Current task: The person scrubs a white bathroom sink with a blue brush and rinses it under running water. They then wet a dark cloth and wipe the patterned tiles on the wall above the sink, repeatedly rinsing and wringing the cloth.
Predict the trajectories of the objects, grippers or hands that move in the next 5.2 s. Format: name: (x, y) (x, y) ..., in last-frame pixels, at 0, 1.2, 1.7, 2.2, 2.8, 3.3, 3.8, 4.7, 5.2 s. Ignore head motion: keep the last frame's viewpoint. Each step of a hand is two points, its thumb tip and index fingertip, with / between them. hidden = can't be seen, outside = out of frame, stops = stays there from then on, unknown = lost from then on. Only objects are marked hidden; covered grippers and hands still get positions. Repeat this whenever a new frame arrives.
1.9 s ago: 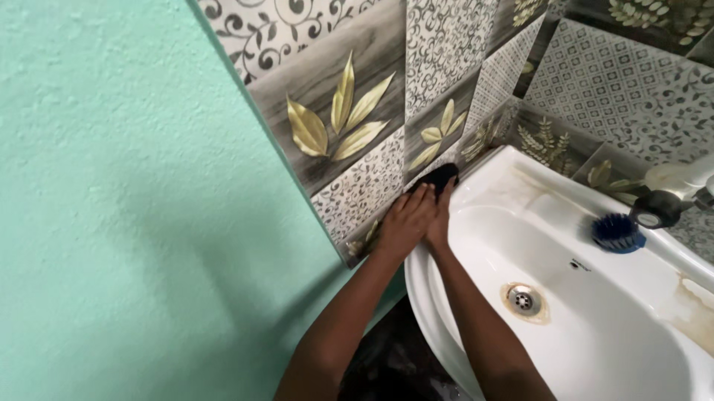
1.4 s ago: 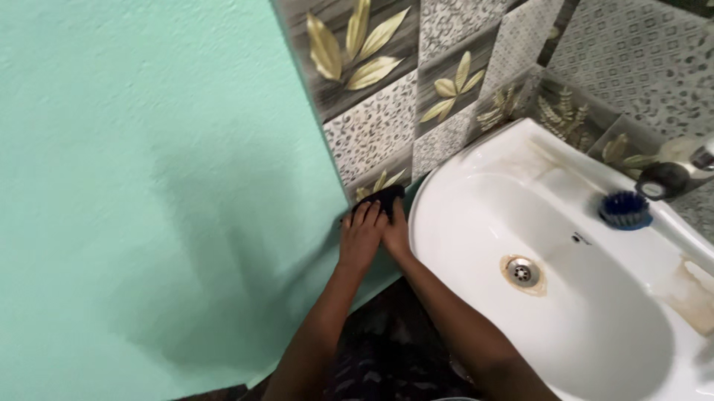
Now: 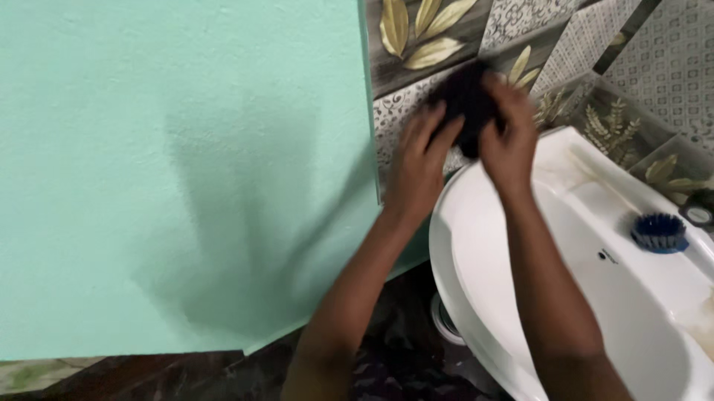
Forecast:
dark cloth: (466, 102) (542, 147) (533, 145) (514, 174) (583, 178) (611, 224) outside outside outside
left hand: (432, 155)/(451, 127) (528, 156)/(535, 130) (516, 162)/(515, 146) (495, 201)/(505, 180) (564, 188)/(576, 169) (575, 230)/(600, 219) (708, 356)/outside outside outside
right hand: (486, 129)/(485, 95) (542, 137)/(561, 126) (519, 145)/(539, 133) (516, 183)/(527, 173) (573, 186)/(585, 167) (599, 248)/(610, 219) outside outside outside

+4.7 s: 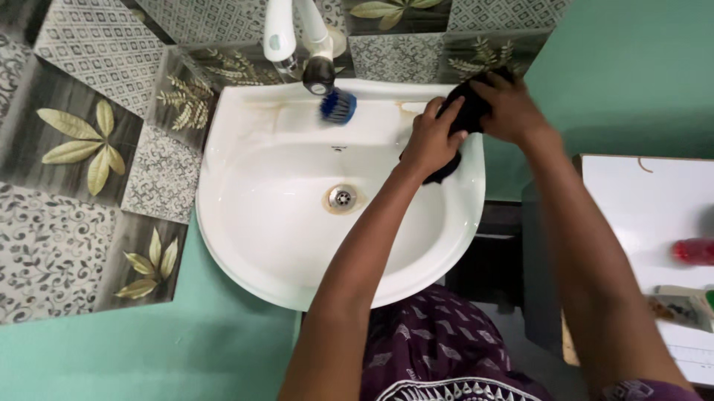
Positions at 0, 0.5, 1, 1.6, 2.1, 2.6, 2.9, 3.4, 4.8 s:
dark cloth: (463, 114) (434, 178) (264, 287) (150, 241) (302, 278) (309, 205) (318, 199) (299, 193) (302, 186)
dark round tap knob: (319, 75) (319, 75) (319, 75) (319, 75) (319, 75) (300, 80) (301, 65) (286, 67) (286, 67)
left hand: (460, 141)/(458, 108) (426, 211)/(440, 190) (231, 293)/(257, 285) (137, 263)/(126, 234) (279, 285)/(283, 277) (283, 194)/(293, 190) (301, 200)/(286, 186) (283, 190)/(271, 183) (294, 174)/(295, 163)
right hand: (477, 120)/(470, 88) (446, 206)/(449, 167) (272, 306)/(278, 282) (176, 259)/(158, 235) (302, 263)/(299, 257) (255, 119)/(262, 82) (249, 98)/(269, 56) (267, 134)/(258, 115) (309, 179)/(309, 159)

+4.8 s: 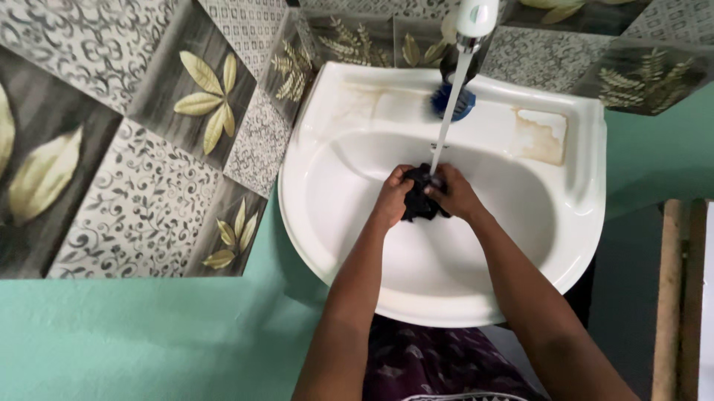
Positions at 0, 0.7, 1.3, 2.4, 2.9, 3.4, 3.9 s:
dark cloth: (421, 194) (430, 181) (446, 187) (471, 170) (446, 188) (425, 190) (431, 191)
left hand: (414, 179)/(417, 168) (418, 165)/(422, 163) (440, 160)/(441, 169) (439, 187)/(429, 173) (443, 191)/(443, 181) (411, 166)/(421, 165) (416, 176)/(417, 172)
right hand: (431, 189)/(436, 167) (448, 179)/(450, 163) (454, 161)/(445, 171) (503, 161)/(497, 152) (451, 168)/(433, 173) (433, 167)/(428, 169) (436, 170)/(437, 164)

